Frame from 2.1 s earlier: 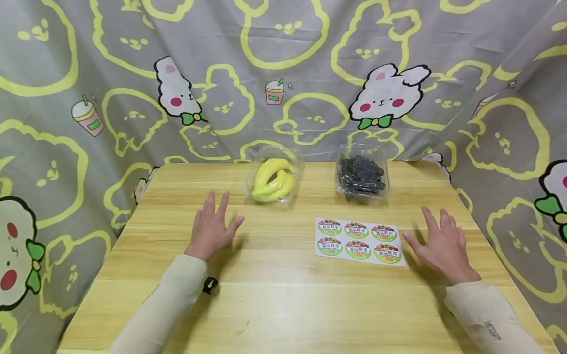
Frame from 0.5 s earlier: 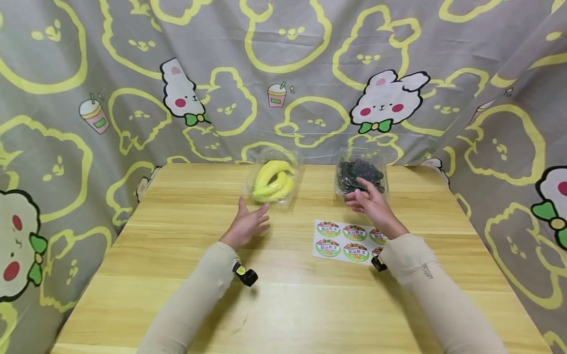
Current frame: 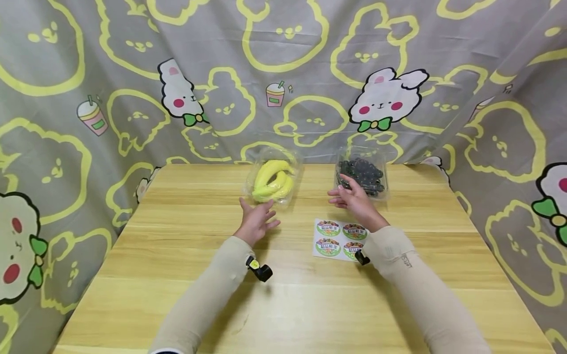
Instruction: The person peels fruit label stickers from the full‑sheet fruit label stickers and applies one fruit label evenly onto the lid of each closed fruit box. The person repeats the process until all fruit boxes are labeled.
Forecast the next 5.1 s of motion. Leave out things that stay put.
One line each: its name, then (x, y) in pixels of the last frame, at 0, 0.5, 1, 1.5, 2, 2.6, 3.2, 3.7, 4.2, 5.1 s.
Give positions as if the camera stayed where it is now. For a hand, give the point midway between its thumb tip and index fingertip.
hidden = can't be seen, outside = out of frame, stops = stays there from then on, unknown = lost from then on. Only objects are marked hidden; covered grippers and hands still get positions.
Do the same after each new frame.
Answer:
left hand: (255, 202) (261, 199) (266, 200) (271, 200) (266, 202) (262, 202) (257, 200) (254, 199) (252, 198) (247, 197)
right hand: (342, 179) (327, 180) (321, 178) stops

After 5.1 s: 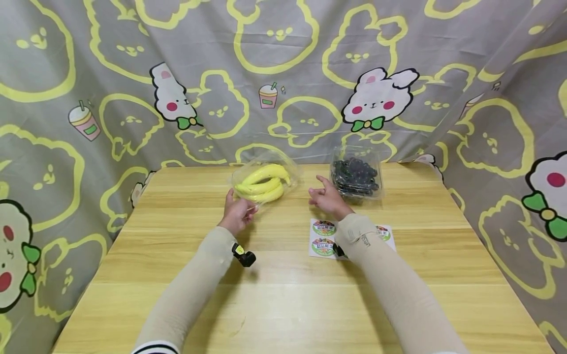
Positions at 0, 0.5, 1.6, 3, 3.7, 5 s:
clear plastic box of bananas: (264, 181) (268, 182) (270, 185) (275, 190) stops
right hand: (314, 182) (315, 183) (314, 185) (312, 191) (315, 191) (315, 197)

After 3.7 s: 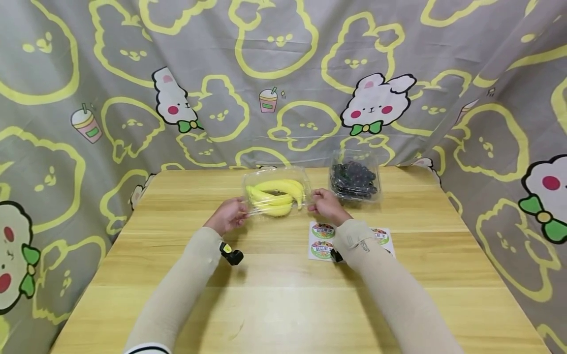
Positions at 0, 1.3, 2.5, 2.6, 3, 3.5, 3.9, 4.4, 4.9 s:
clear plastic box of bananas: (276, 194) (276, 196) (272, 205) (271, 206) (269, 209) (267, 212) (267, 214) stops
left hand: (245, 205) (242, 207) (235, 215) (234, 216) (231, 219) (231, 223) (230, 225) stops
right hand: (314, 194) (315, 199) (311, 213) (311, 214) (307, 218) (307, 223) (305, 225) (304, 228) (303, 230)

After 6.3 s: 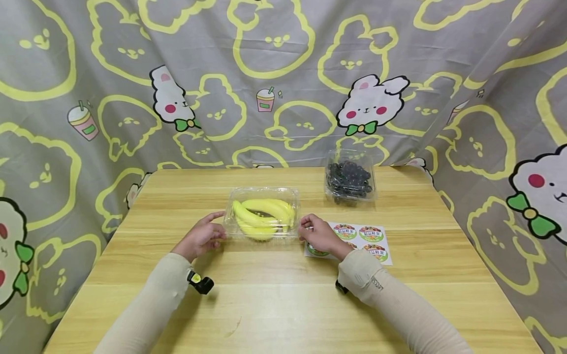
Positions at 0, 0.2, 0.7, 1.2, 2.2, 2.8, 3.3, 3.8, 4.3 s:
left hand: (224, 222) (223, 222) (221, 221) (210, 205) (271, 222) (305, 248) (308, 244) stops
right hand: (299, 227) (300, 227) (299, 226) (303, 224) (323, 230) (324, 234) (323, 239) (320, 242) (319, 242)

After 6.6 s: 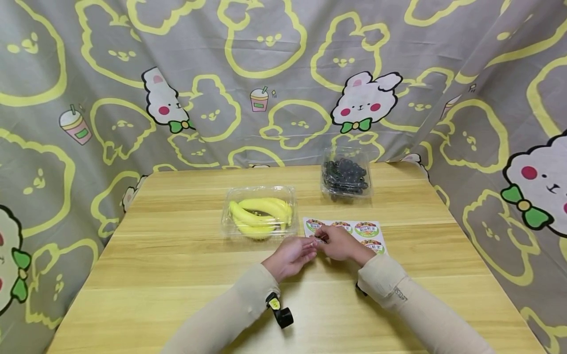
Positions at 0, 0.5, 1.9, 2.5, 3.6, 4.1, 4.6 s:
sheet of fruit label stickers: (354, 234) (353, 233) (354, 230) (356, 229) (329, 236) (332, 236) (337, 240)
right hand: (314, 243) (316, 243) (322, 240) (325, 237) (332, 233) (334, 232) (337, 231)

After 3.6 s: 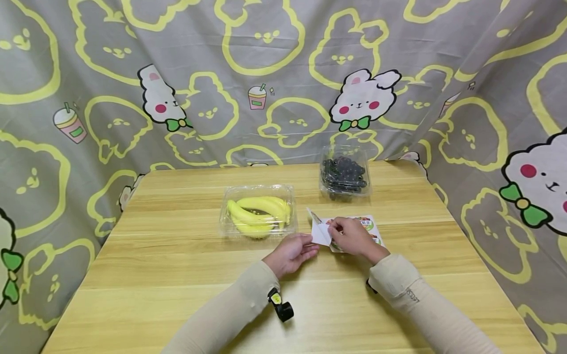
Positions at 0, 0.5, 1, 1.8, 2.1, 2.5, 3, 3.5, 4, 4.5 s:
sheet of fruit label stickers: (328, 235) (330, 235) (336, 239) (340, 239) stops
oval fruit label sticker: (325, 232) (327, 231) (329, 230) (333, 229) (334, 229) (336, 228) stops
right hand: (330, 232) (333, 231) (336, 230) (342, 230) (344, 228) (346, 227) (348, 225) stops

